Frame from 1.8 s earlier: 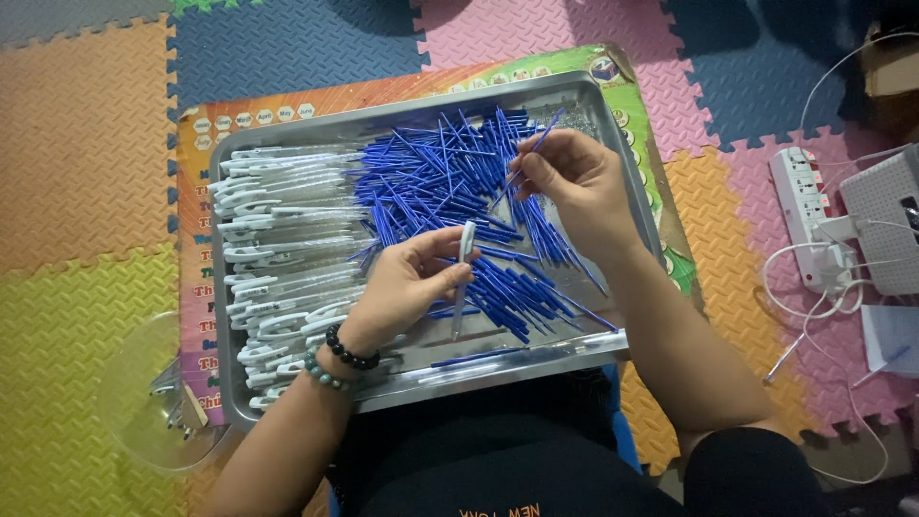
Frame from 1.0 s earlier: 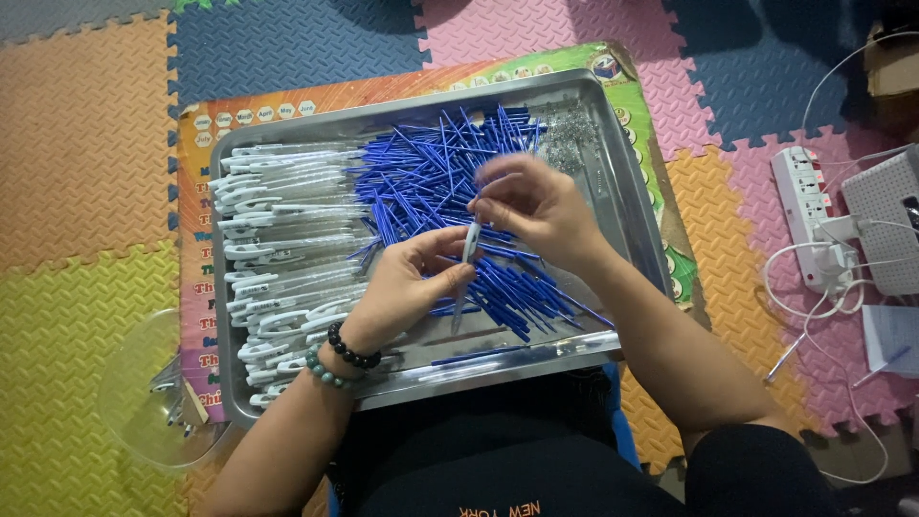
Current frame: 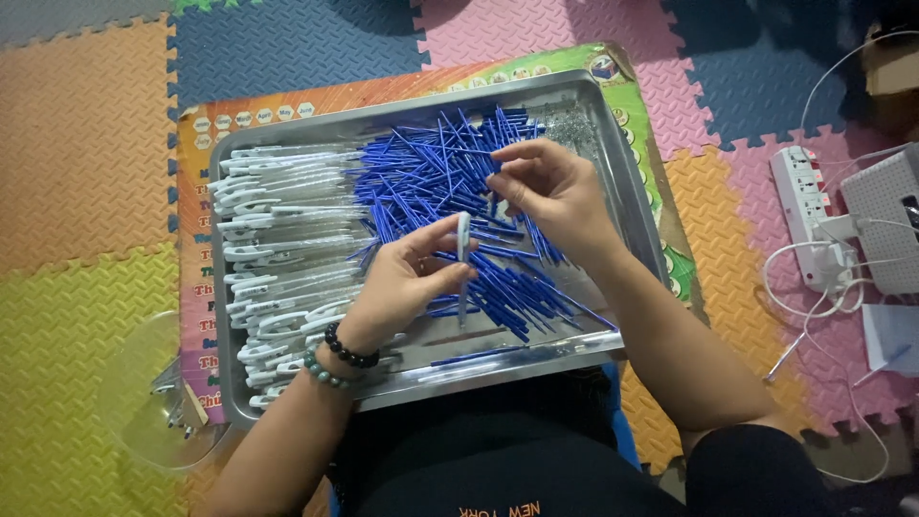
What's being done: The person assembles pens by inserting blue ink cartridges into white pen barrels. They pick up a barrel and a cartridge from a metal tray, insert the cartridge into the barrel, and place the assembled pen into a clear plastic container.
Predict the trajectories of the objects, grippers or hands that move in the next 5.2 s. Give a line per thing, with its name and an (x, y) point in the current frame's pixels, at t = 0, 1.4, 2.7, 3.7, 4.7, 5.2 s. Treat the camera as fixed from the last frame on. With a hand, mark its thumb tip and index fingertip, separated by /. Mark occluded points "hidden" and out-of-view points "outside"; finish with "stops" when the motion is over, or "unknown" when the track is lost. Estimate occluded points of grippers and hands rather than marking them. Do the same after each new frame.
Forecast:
left hand: (470, 273)/(463, 212) (477, 285)/(481, 228) (481, 284)/(495, 241) (474, 281)/(479, 227) stops
right hand: (489, 185)/(492, 154) (491, 198)/(496, 188) (490, 218)/(487, 200) (494, 189)/(493, 183) (494, 189)/(489, 176) (486, 193)/(485, 183)

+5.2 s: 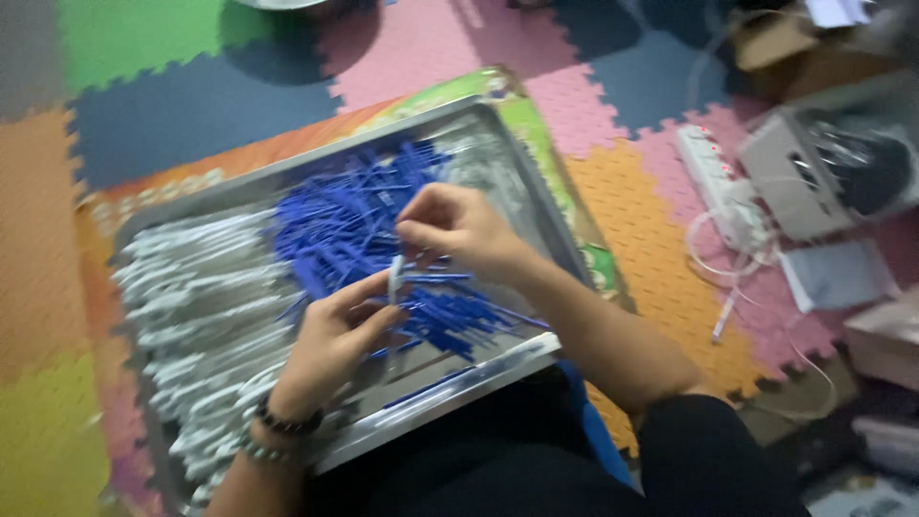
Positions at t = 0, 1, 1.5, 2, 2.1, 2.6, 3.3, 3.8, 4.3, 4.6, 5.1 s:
white and clear pen barrel: (393, 304) (382, 306) (379, 317) (381, 319) (381, 318) outside hidden hidden hidden hidden hidden
white and clear pen barrel: hidden hidden hidden hidden hidden hidden hidden hidden (251, 358) (374, 305) (395, 321)
left hand: (404, 315)/(404, 269) (388, 315)/(389, 274) (386, 319)/(382, 274) (385, 319)/(388, 273) (385, 319)/(387, 274) outside outside (251, 395)/(251, 382) (257, 359)/(239, 321) (350, 288)/(320, 243) (391, 297)/(359, 247)
right hand: (403, 230)/(401, 220) (388, 247)/(388, 254) (380, 257)/(387, 266) (382, 254)/(376, 256) (381, 254)/(377, 257) (423, 226)/(425, 224) (409, 242)/(414, 237) (411, 241)/(407, 234) (390, 242)/(389, 232) (380, 252)/(382, 234) (377, 266)/(382, 250)

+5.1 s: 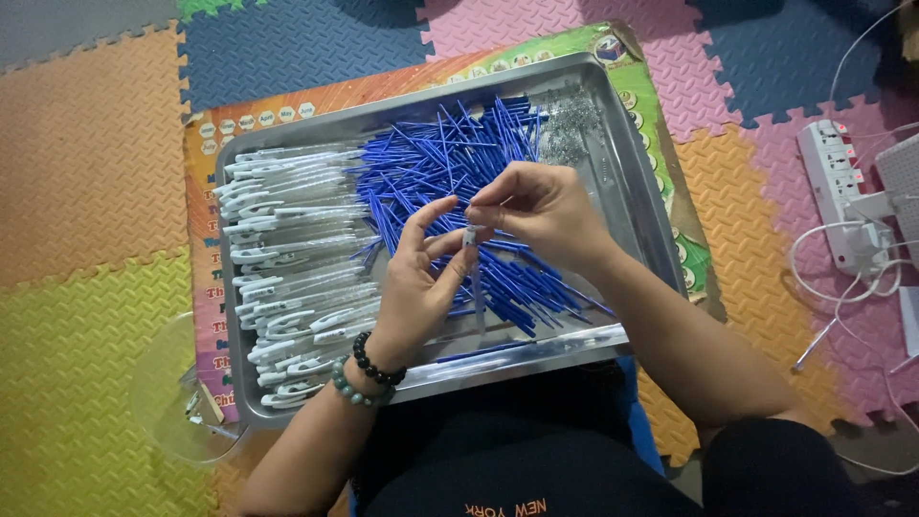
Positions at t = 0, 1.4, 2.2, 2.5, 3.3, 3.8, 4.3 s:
white and clear pen barrel: (475, 276) (456, 261) (457, 257) (458, 258) (473, 271) (441, 251) (436, 248)
blue ink cartridge: hidden hidden (569, 238) (550, 230) (523, 177) hidden hidden
left hand: (475, 251)/(450, 194) (464, 253)/(452, 200) (460, 248)/(452, 204) (461, 248)/(455, 207) (486, 275)/(486, 225) (444, 250)/(438, 200) (442, 242)/(430, 197)
right hand: (468, 216)/(475, 200) (549, 228)/(559, 225) (553, 238)/(552, 220) (520, 231)/(507, 215) (502, 185)/(480, 160) (488, 199)/(471, 180) (478, 256)/(488, 250)

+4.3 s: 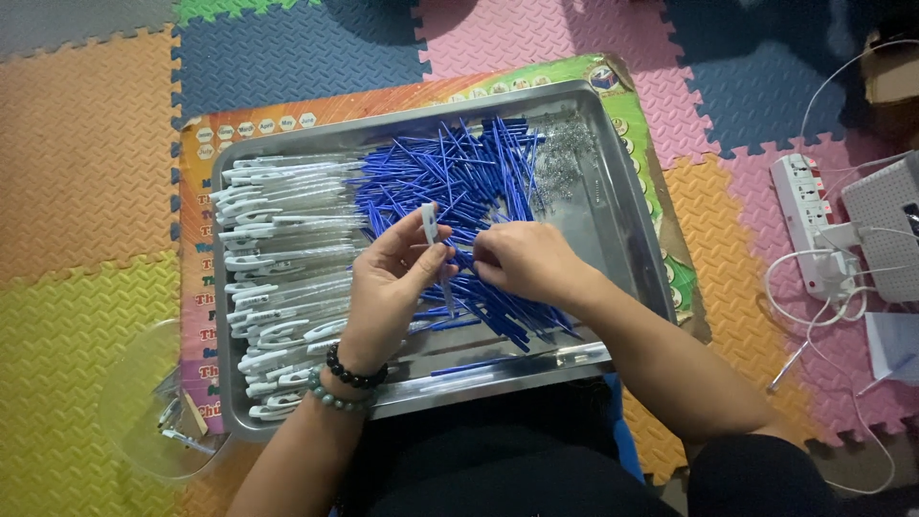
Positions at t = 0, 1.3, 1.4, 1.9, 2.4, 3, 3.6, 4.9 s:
white and clear pen barrel: (438, 256) (443, 253) (444, 254) (445, 254) (468, 277) (466, 280) (466, 272) (476, 266)
short blue pen plunger: hidden (480, 239) (469, 236) (481, 213) (485, 215) (486, 218) (488, 212) (494, 205)
left hand: (444, 250)/(433, 206) (450, 247)/(436, 202) (452, 246)/(436, 200) (450, 247)/(437, 205) (479, 279)/(478, 230) (477, 276)/(482, 236) (476, 293)/(482, 238) (473, 290)/(490, 254)
right hand: (475, 266)/(484, 261) (480, 228)/(475, 193) (472, 243)/(470, 222) (476, 220)/(468, 211) (486, 206)/(487, 184) (493, 204)/(492, 190) (495, 200)/(495, 199) (499, 192)/(498, 189)

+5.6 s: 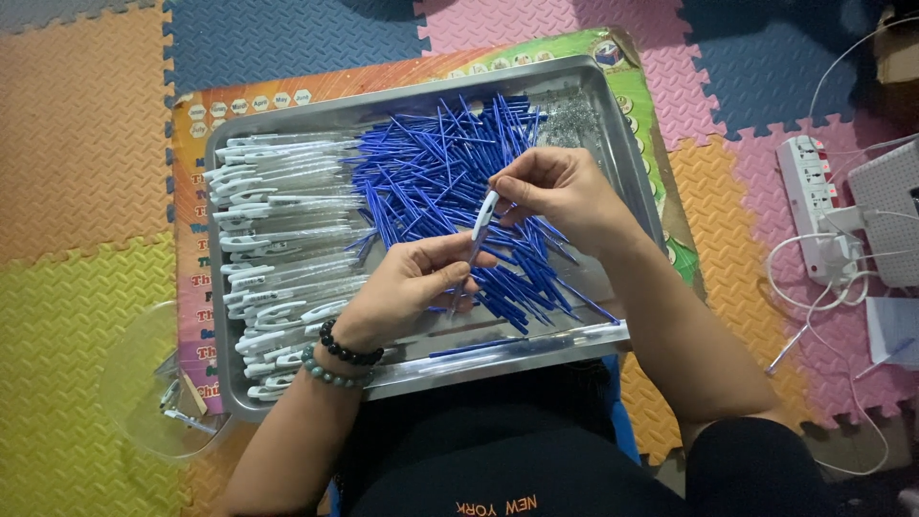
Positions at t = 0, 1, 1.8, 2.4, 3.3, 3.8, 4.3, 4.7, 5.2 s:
white and clear pen barrel: (474, 247) (476, 243) (93, 400) hidden hidden hidden hidden hidden hidden
white and clear pen barrel: hidden hidden hidden hidden (284, 217) (436, 257) (432, 254) (426, 256) (464, 266)
left hand: (473, 271)/(487, 232) (471, 273)/(485, 234) (113, 407)/(81, 393) (229, 274)/(235, 248) (264, 211)/(263, 188) (475, 231)/(470, 217) (469, 235)/(462, 232) (457, 225)/(452, 224) (468, 246)/(485, 217)
right hand: (497, 182)/(496, 182) (497, 188)/(492, 185) (552, 178)/(551, 158) (538, 180)/(544, 172) (535, 162)/(543, 170) (484, 194)/(487, 204) (472, 217)/(482, 222) (462, 239)/(464, 218) (478, 200)/(485, 185)

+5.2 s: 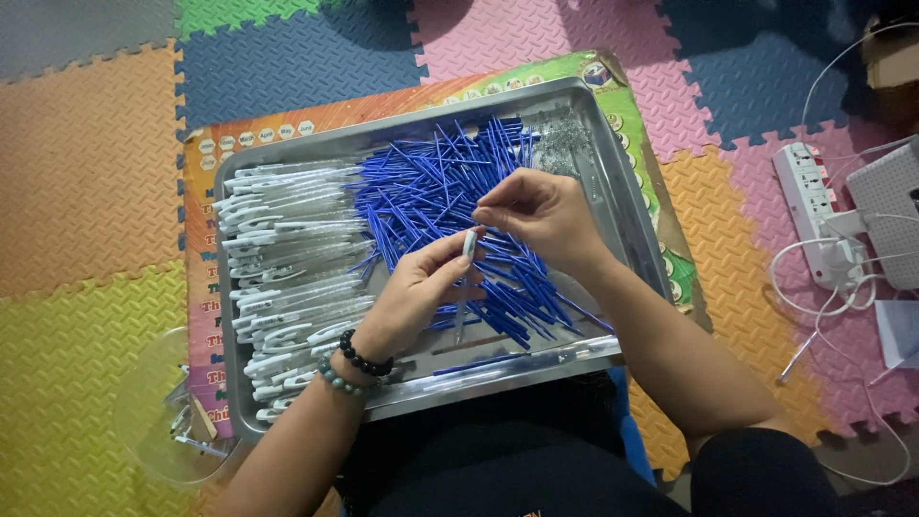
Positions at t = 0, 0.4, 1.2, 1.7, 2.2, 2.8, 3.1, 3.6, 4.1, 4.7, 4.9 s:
white and clear pen barrel: (464, 279) (463, 278) (457, 269) (468, 282) (468, 285) (452, 269) (438, 258) (445, 267) (458, 278) stops
blue ink cartridge: hidden hidden hidden (508, 187) (485, 213) hidden hidden hidden hidden hidden hidden
left hand: (467, 259)/(483, 231) (465, 259)/(480, 229) (452, 245)/(460, 214) (476, 266)/(486, 239) (475, 269)/(484, 241) (449, 249)/(456, 210) (431, 234)/(431, 193) (442, 242)/(444, 209) (461, 257)/(466, 222) (464, 259)/(471, 231) (468, 261)/(474, 236)
right hand: (475, 214)/(481, 200) (468, 228)/(472, 221) (496, 189)/(496, 184) (523, 152)/(533, 132) (495, 184)/(496, 158) (497, 213)/(497, 208) (489, 253)/(493, 251) (492, 247)/(492, 238) (481, 223)/(473, 178) (474, 215)/(477, 179) (483, 198)/(482, 185)

